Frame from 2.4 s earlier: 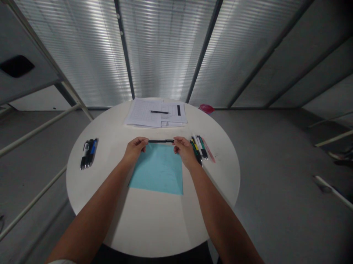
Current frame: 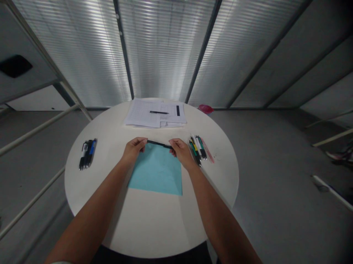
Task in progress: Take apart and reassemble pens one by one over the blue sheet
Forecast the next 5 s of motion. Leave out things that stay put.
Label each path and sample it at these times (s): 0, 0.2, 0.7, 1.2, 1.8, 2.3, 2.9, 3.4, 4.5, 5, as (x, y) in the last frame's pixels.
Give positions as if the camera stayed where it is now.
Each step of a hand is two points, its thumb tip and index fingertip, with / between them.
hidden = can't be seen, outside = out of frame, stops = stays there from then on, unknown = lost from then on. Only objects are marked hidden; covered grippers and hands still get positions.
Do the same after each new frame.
black pen barrel: (161, 144) (161, 143) (161, 142) (164, 140) (169, 141) (168, 142) (167, 143) (168, 142) (172, 139) (175, 142)
pen tip cone: hidden hidden (143, 140) (138, 140) (144, 147) (146, 148) (147, 148) hidden hidden hidden
thin ink refill: hidden hidden hidden (147, 139) (154, 140) (153, 144) (153, 145) (154, 144) (150, 140) (147, 139)
left hand: (147, 141)/(147, 141) (146, 141)/(146, 141) (146, 141)/(146, 142) (141, 138)/(141, 139) (149, 147)/(150, 145) (148, 148)/(150, 146) (149, 148)/(150, 144) (153, 149)/(154, 144) (143, 141)/(140, 141) (142, 140)/(139, 141)
right hand: (171, 141)/(169, 143) (171, 141)/(170, 141) (170, 144)/(169, 140) (175, 140)/(173, 141) (179, 138)/(178, 140) (178, 139)/(177, 141) (177, 139)/(177, 141) (178, 139)/(178, 140) (184, 136)/(182, 138) (189, 133)/(184, 138)

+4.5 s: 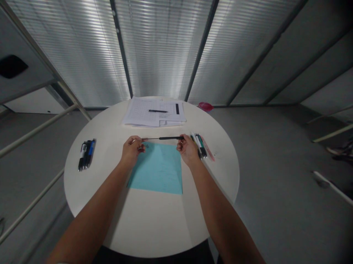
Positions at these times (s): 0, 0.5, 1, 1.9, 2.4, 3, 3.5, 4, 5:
black pen barrel: (172, 138) (175, 140) (172, 145) (174, 136) (168, 141) (163, 143) stops
thin ink refill: (150, 139) (146, 138) (147, 139) (148, 139) (149, 138) (153, 141) (155, 143) (164, 138) (159, 145)
small pen spring: hidden hidden hidden hidden hidden hidden hidden (147, 141) (153, 149)
left hand: (143, 140)/(140, 141) (141, 139)/(138, 140) (142, 140)/(140, 140) (143, 140)/(140, 141) (144, 140)/(142, 140) (148, 140)/(145, 141) (149, 141)/(146, 142) (148, 142)/(146, 141) (152, 150)/(155, 147)
right hand: (184, 134)/(182, 136) (189, 131)/(184, 137) (181, 136)/(179, 138) (180, 139)/(180, 137) (173, 147)/(172, 144) (168, 145)/(167, 141) (167, 146)/(165, 146) (172, 141)/(171, 142) (169, 148)/(168, 147)

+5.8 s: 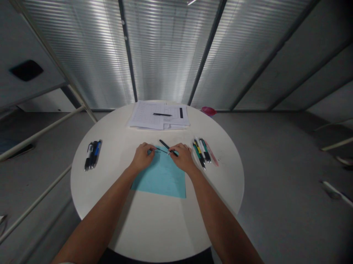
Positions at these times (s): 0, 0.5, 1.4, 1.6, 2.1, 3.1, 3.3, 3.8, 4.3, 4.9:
black pen barrel: (168, 147) (169, 147) (169, 147) (169, 147) (175, 140) (166, 151) (166, 151) (166, 148) stops
small white pen clicker piece: (169, 153) (169, 153) (169, 153) (169, 153) (169, 153) hidden hidden (153, 145) (153, 145) hidden
left hand: (153, 151)/(156, 149) (153, 151)/(156, 149) (146, 146)/(149, 143) (145, 146)/(148, 143) (146, 146)/(149, 144) (161, 155)/(162, 152) (159, 152)/(160, 151) (153, 144)/(153, 144) (153, 143)/(153, 143) (156, 145)/(157, 145)
right hand: (171, 153)/(169, 151) (174, 151)/(172, 147) (174, 150)/(173, 146) (173, 151)/(172, 149) (176, 146)/(175, 140) (165, 154)/(164, 152) (165, 153)/(164, 151) (167, 150)/(166, 147) stops

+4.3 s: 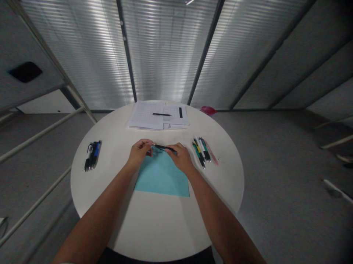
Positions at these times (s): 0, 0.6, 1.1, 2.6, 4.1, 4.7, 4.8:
black pen barrel: (165, 148) (166, 148) (166, 148) (168, 146) (170, 152) (172, 145) (172, 146)
thin ink refill: (161, 150) (161, 150) (161, 150) (161, 150) (155, 150) (151, 142) (152, 142)
left hand: (153, 143)/(152, 143) (155, 145)/(156, 145) (155, 147)/(155, 146) (156, 154)/(151, 137) (160, 152)/(162, 154) (152, 143)/(154, 144) (153, 144)/(154, 144)
right hand: (166, 150)/(166, 147) (166, 150)/(164, 148) (166, 151)/(164, 149) (167, 149)/(165, 147) (166, 152)/(165, 151) (172, 148)/(169, 137) (173, 148)/(168, 138)

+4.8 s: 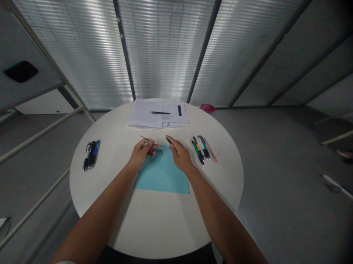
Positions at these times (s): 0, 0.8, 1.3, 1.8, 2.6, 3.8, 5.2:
black pen barrel: (171, 144) (169, 150) (168, 151) (175, 144) (172, 148) (170, 151) (168, 153)
thin ink refill: (151, 141) (151, 142) (152, 142) (168, 136) hidden hidden hidden
left hand: (152, 142)/(153, 143) (152, 141)/(154, 142) (154, 143)/(156, 144) (158, 148)/(160, 146) (155, 152)/(157, 148) (158, 148)/(156, 147) (160, 150)/(160, 151)
right hand: (172, 146)/(167, 136) (165, 150)/(161, 146) (165, 151)/(160, 146) (172, 144)/(170, 139) (168, 148)/(167, 145) (165, 150)/(162, 147) (164, 153)/(161, 150)

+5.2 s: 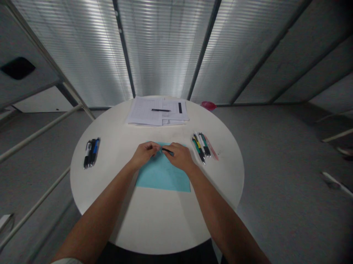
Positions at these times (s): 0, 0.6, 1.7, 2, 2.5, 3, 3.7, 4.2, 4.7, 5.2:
left hand: (160, 148)/(160, 148) (161, 148)/(159, 147) (146, 145)/(148, 138) (153, 148)/(153, 142) (153, 143)/(153, 143) (155, 141)/(154, 140) (156, 142)/(155, 141) stops
right hand: (164, 151)/(161, 148) (164, 150)/(161, 147) (168, 145)/(164, 139) (168, 145)/(164, 138) (168, 145)/(164, 141) (167, 146)/(163, 140) (166, 147)/(161, 142) (166, 149)/(161, 142) (167, 148)/(165, 145) (166, 147)/(163, 145)

